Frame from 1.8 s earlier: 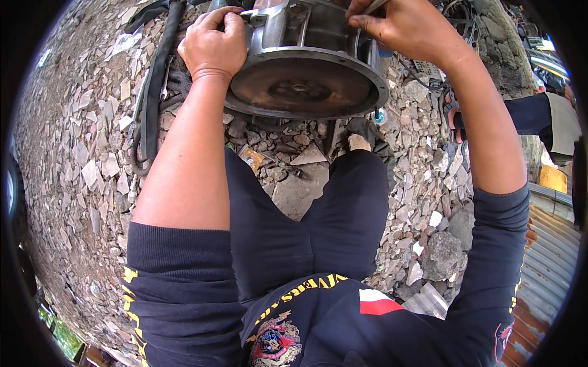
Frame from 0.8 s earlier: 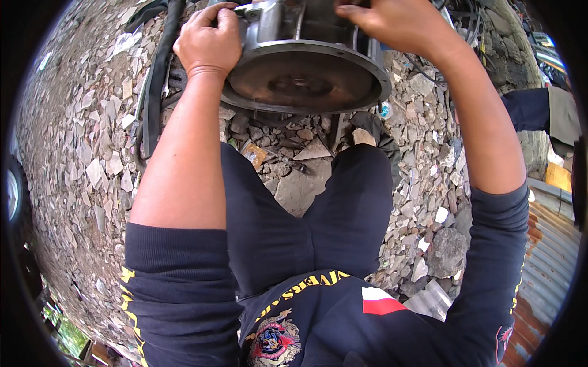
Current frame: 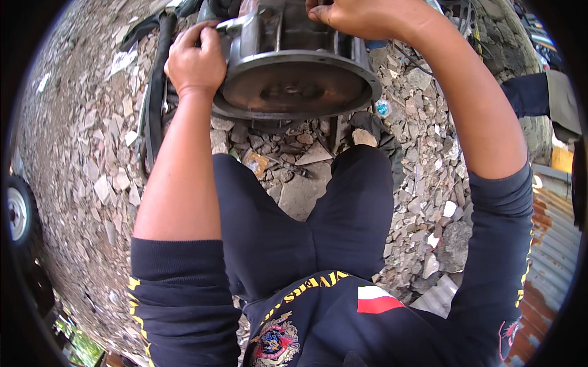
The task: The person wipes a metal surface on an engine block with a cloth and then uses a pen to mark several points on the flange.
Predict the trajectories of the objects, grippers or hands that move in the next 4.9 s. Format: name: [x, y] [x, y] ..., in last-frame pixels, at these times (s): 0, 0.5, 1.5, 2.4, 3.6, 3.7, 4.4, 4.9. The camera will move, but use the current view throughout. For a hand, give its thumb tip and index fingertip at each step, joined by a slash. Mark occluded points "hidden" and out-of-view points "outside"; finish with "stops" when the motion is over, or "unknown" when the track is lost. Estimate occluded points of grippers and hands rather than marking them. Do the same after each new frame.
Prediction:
small brush with a silver pen-like handle: hidden [326, 23] outside [342, 9] [320, 23] [322, 27] [307, 8] [298, 5]
left hand: [206, 29]/[213, 25] [197, 35]/[204, 30] [194, 36]/[202, 32] [201, 35]/[208, 30] [210, 31]/[218, 27] [210, 30]/[217, 27] [209, 30]/[216, 25] [208, 31]/[213, 25]
right hand: [314, 8]/[311, 8] [296, 26]/[298, 26] [287, 12]/[291, 14] [298, 21]/[294, 18] [290, 28]/[285, 21] [290, 30]/[289, 23] [281, 23]/[278, 19] [281, 23]/[278, 20]

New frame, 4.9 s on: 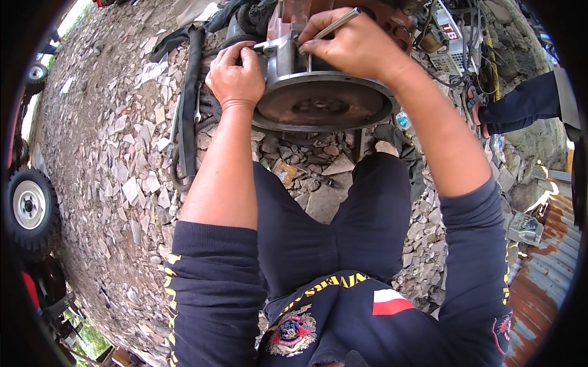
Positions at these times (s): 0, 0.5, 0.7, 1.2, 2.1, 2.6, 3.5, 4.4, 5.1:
small brush with a silver pen-like handle: [328, 29] [329, 37] [336, 32] [339, 27] [310, 30] [336, 33] [339, 36] [320, 33] [327, 21]
right hand: [314, 45]/[311, 42] [310, 50]/[309, 47] [313, 46]/[310, 41] [312, 47]/[313, 42] [294, 38]/[292, 36] [308, 43]/[310, 46] [318, 45]/[318, 43] [307, 44]/[310, 44] [303, 40]/[307, 38]

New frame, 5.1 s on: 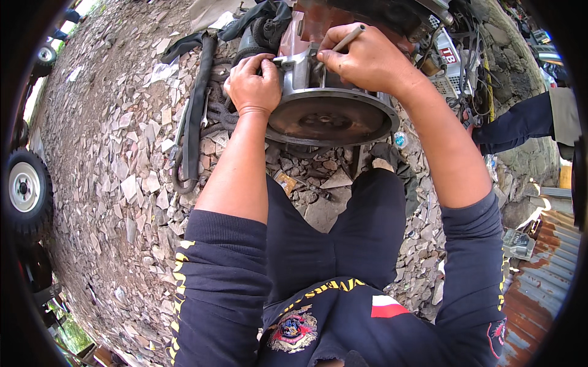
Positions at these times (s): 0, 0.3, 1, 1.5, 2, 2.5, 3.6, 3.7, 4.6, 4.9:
small brush with a silver pen-like handle: [341, 44] [347, 55] [350, 63] [345, 58] [357, 66] [374, 72] [359, 95] [378, 82] [344, 13] [352, 11]
right hand: [318, 59]/[321, 58] [329, 65]/[330, 66] [330, 70]/[334, 66] [330, 58]/[333, 54] [341, 64]/[341, 61] [354, 73]/[350, 62] [355, 76]/[356, 66] [361, 72]/[362, 62] [341, 21]/[341, 21] [341, 17]/[338, 18]

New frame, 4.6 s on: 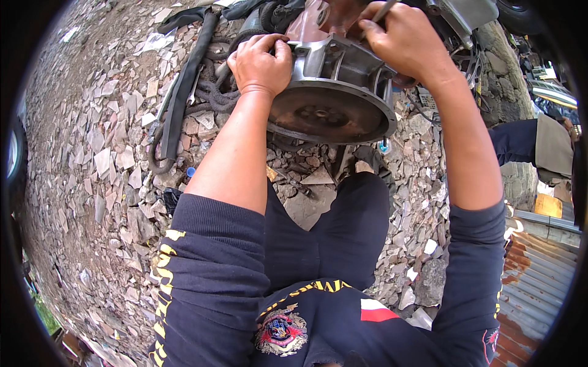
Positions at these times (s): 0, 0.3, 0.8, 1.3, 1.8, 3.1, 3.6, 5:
small brush with a silver pen-like handle: [380, 14] [388, 14] [393, 17] [391, 21] [398, 16] [393, 27] [390, 34] [320, 48]
right hand: [376, 20]/[374, 20] [377, 16]/[371, 16] [377, 18]/[382, 21] [376, 22]/[382, 23] [372, 22]/[377, 27] [368, 23]/[373, 26] [368, 29]/[366, 33] [303, 47]/[305, 42]

